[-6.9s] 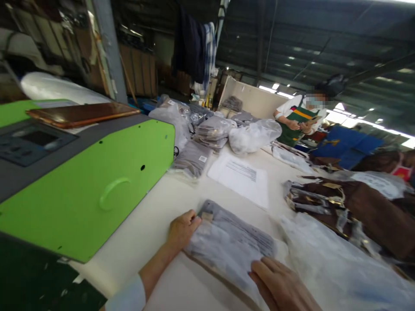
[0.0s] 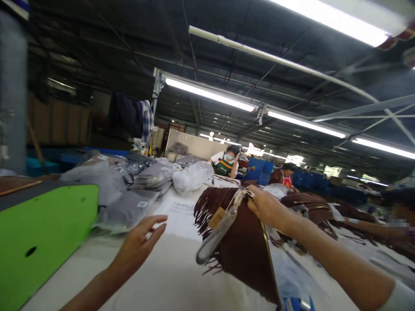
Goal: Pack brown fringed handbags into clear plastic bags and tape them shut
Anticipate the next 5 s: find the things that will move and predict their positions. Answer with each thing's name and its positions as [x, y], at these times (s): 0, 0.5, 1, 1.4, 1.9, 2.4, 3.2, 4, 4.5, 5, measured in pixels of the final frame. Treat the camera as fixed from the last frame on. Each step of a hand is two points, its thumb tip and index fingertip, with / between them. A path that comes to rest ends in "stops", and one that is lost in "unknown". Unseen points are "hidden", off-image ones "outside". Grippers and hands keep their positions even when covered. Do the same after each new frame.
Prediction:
brown fringed handbag: [240, 242] outside outside outside outside outside [189, 251] outside outside outside
left hand: [165, 226]/[166, 223] [179, 283]/[195, 257] [160, 264]/[162, 253] [127, 293]/[147, 242] outside/[126, 307] outside/[140, 300] [148, 223]/[155, 221] outside outside outside
right hand: [252, 201]/[247, 199] [188, 271]/[183, 253] unknown

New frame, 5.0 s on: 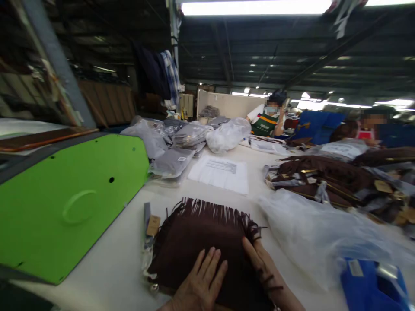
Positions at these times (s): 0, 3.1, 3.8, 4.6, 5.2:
brown fringed handbag: [202, 251] [213, 250] [211, 260] [213, 231] [210, 229]
left hand: [211, 282]/[227, 265] [203, 253]/[196, 227] [177, 209]/[178, 212] [202, 202]/[206, 211] [210, 207]/[218, 211]
right hand: [245, 242]/[244, 232] [246, 254]/[234, 244] [271, 237]/[267, 234] [245, 217]/[239, 217] [230, 208]/[218, 204]

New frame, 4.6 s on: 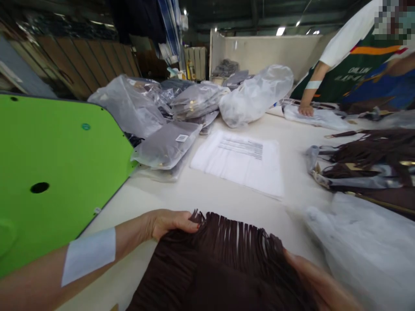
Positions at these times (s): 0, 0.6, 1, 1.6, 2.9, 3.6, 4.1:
brown fringed handbag: [220, 281] [215, 288] outside outside [209, 292] stops
clear plastic bag with printed text: [239, 159] [239, 159] [239, 159] [239, 159] [236, 158] [235, 166] [237, 181]
left hand: [199, 231]/[208, 240] [212, 260]/[229, 248] outside [150, 268]/[165, 250] [228, 180]/[225, 177] [224, 196]/[220, 191] [207, 206]/[208, 208]
right hand: [280, 254]/[269, 255] [258, 267]/[231, 234] outside outside [251, 186]/[249, 188] [257, 194]/[261, 200] [262, 229]/[278, 235]

